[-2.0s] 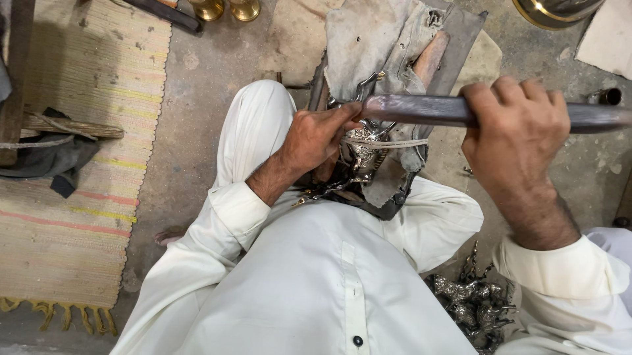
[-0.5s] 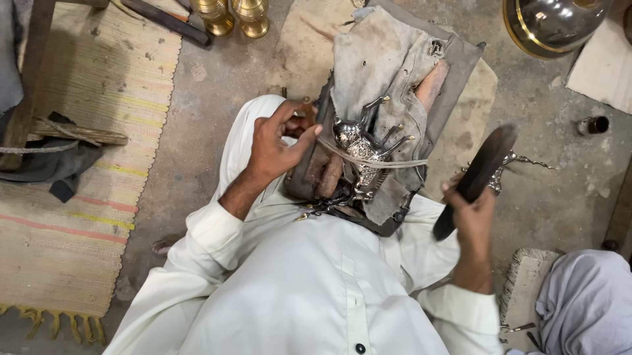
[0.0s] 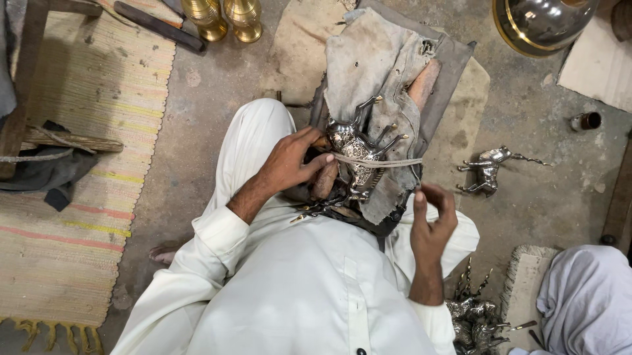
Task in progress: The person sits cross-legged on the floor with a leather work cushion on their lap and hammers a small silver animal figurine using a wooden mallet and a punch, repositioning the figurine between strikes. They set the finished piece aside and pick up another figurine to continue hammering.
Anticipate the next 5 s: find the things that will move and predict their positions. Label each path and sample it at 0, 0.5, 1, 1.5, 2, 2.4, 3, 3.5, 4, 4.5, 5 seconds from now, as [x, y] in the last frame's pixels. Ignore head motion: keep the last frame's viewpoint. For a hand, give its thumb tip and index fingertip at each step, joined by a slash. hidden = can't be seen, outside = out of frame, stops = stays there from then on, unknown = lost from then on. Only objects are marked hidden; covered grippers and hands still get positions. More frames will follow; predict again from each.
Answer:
small brown punch: [320, 143] [339, 99] [343, 96] [353, 92] [365, 84] [359, 80] hidden hidden hidden hidden [281, 112]
grey holding cord: [375, 163] [371, 124] [378, 120] [386, 115] [395, 115] [390, 112] [365, 104] [361, 103] [360, 103] [362, 103] [375, 115]
left hand: [329, 156]/[320, 144] [360, 108]/[346, 97] [369, 95]/[348, 99] [369, 95]/[363, 85] [388, 86]/[371, 87] [388, 83]/[372, 87] [320, 106]/[319, 106] [316, 94]/[320, 91] [314, 107]/[315, 106] [321, 106]/[322, 104] [287, 115]/[293, 100]
right hand: [419, 193]/[422, 185] [398, 128]/[397, 127] [400, 117]/[394, 123] [412, 113]/[411, 115] [414, 103]/[412, 118] [419, 100]/[412, 110] [415, 92]/[407, 103] [418, 92]/[412, 104] [418, 94]/[412, 106] [418, 98]/[411, 107] [468, 129]/[469, 131]

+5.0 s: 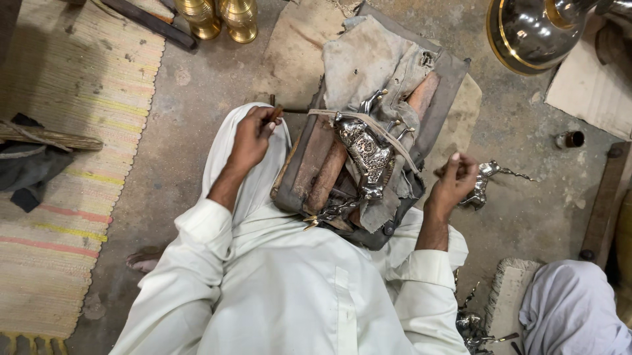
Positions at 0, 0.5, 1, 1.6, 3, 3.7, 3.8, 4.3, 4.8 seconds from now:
dark wooden mallet: hidden hidden [447, 184] [447, 150] [488, 134] [491, 139] [481, 139] [482, 139] [481, 145]
small brown punch: [274, 116] [307, 107] [325, 97] [362, 100] [365, 122] [364, 120] [373, 124] [373, 129] [368, 128]
left hand: [279, 120]/[286, 105] [317, 124]/[318, 106] [337, 118]/[334, 94] [356, 121]/[364, 96] [359, 130]/[368, 112] [358, 134]/[368, 112] [363, 137]/[373, 117] [363, 140]/[373, 121] [358, 135]/[375, 118]
right hand: [461, 143]/[461, 145] [387, 163]/[380, 165] [435, 177]/[431, 170] [428, 175]/[430, 156] [482, 131]/[487, 115] [489, 150]/[490, 125] [481, 150]/[485, 124] [492, 151]/[490, 129] [482, 141]/[486, 128]

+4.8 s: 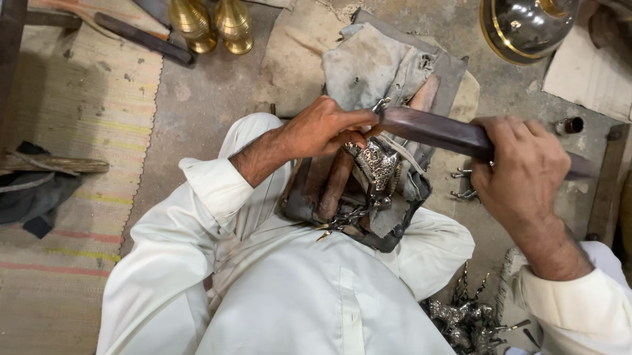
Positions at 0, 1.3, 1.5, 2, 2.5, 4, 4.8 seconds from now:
dark wooden mallet: [484, 142] [470, 151] [487, 142] [488, 142] [479, 146] [472, 131] [471, 131]
small brown punch: [371, 132] [379, 129] [381, 129] [381, 130] [383, 130] [379, 121] [379, 121]
left hand: [361, 139]/[377, 122] [371, 144]/[378, 122] [372, 145]/[381, 122] [371, 144]/[383, 122] [371, 143]/[385, 120] [376, 140]/[379, 108] [371, 138]/[377, 108]
right hand: [485, 138]/[488, 125] [460, 158]/[471, 140] [476, 147]/[492, 136] [477, 157]/[483, 140] [476, 148]/[489, 137] [450, 140]/[471, 128] [466, 142]/[477, 129]

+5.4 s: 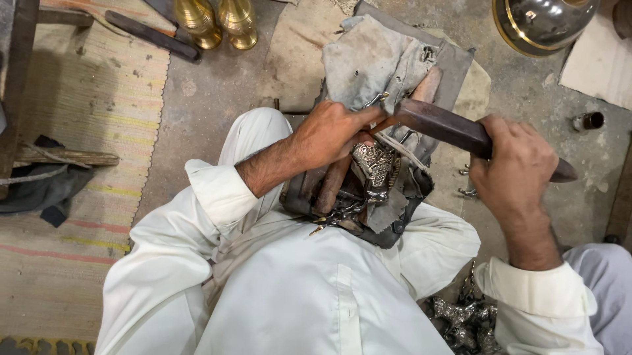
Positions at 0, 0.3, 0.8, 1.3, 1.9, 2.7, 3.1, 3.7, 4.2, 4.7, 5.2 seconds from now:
dark wooden mallet: [484, 139] [479, 155] [460, 143] [479, 123] [485, 124] [478, 117] [475, 121] [482, 134] [486, 153] [491, 148] [491, 138]
small brown punch: [380, 125] [372, 114] [335, 132] [335, 135] [338, 134] [342, 132] hidden hidden hidden [349, 133] hidden
left hand: [374, 140]/[375, 119] [373, 126]/[379, 113] [353, 139]/[343, 124] [349, 137]/[340, 126] [349, 138]/[342, 122] [352, 136]/[344, 124] [348, 136]/[338, 127] [354, 145]/[353, 126] [346, 145]/[353, 125] [345, 139]/[346, 129] [357, 137]/[353, 120]
right hand: [479, 140]/[491, 130] [476, 164]/[478, 144] [446, 161]/[460, 142] [449, 111]/[444, 96] [462, 114]/[463, 90] [462, 106]/[472, 95] [450, 100]/[451, 83] [487, 125]/[476, 118] [475, 141]/[476, 131] [486, 138]/[491, 126] [479, 133]/[470, 116]

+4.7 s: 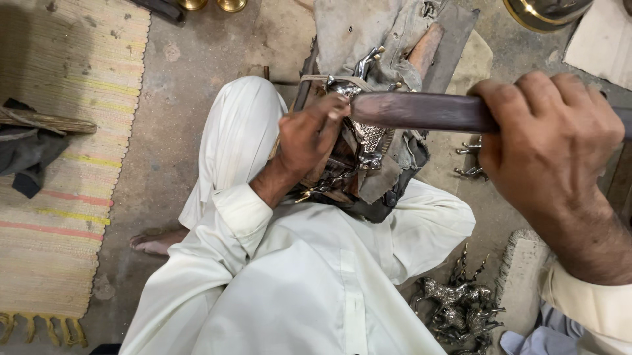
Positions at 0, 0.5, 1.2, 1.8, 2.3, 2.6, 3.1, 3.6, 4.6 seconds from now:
dark wooden mallet: [492, 114] [491, 103] [488, 98] [491, 95] [493, 96] [493, 91] [489, 80] [485, 83] [492, 78]
small brown punch: [342, 103] hidden hidden hidden hidden [335, 88] hidden hidden hidden
left hand: [338, 109]/[338, 98] [350, 106]/[346, 86] [350, 107]/[344, 91] [351, 105]/[348, 87] [345, 103]/[340, 87] [348, 101]/[339, 82] [346, 102]/[337, 85] [346, 104]/[336, 85] [350, 103]/[339, 90]
right hand: [486, 103]/[493, 89] [480, 99]/[471, 79] [482, 85]/[482, 75] [491, 83]/[492, 74] [489, 86]/[484, 75] [479, 95]/[481, 64] [485, 61]/[472, 54] [471, 78]/[463, 57] [484, 76]/[479, 60]

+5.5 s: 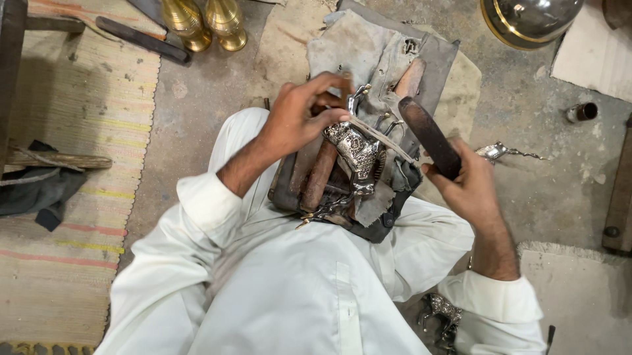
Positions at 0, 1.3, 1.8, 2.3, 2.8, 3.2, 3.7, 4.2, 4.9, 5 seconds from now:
dark wooden mallet: [436, 146] [459, 144] [452, 150] [453, 149] [447, 153] [450, 156] [453, 162] [427, 164] [435, 142] [438, 140]
small brown punch: [346, 94] [383, 117] [385, 118] [380, 118] [383, 123] [382, 124] [382, 125] [327, 120] [345, 125] [346, 125]
left hand: [348, 114]/[349, 90] [369, 132]/[388, 106] [371, 131]/[383, 109] [369, 134]/[381, 107] [368, 137]/[383, 112] [367, 136]/[382, 113] [369, 134]/[383, 118] [336, 136]/[329, 108] [346, 136]/[341, 115] [345, 134]/[340, 114]
right hand: [424, 170]/[436, 153] [448, 152]/[463, 139] [449, 156]/[465, 142] [441, 167]/[456, 152] [449, 160]/[459, 144] [448, 162]/[460, 146] [449, 173]/[457, 151] [409, 181]/[417, 165] [426, 155]/[436, 133] [434, 148]/[440, 127]

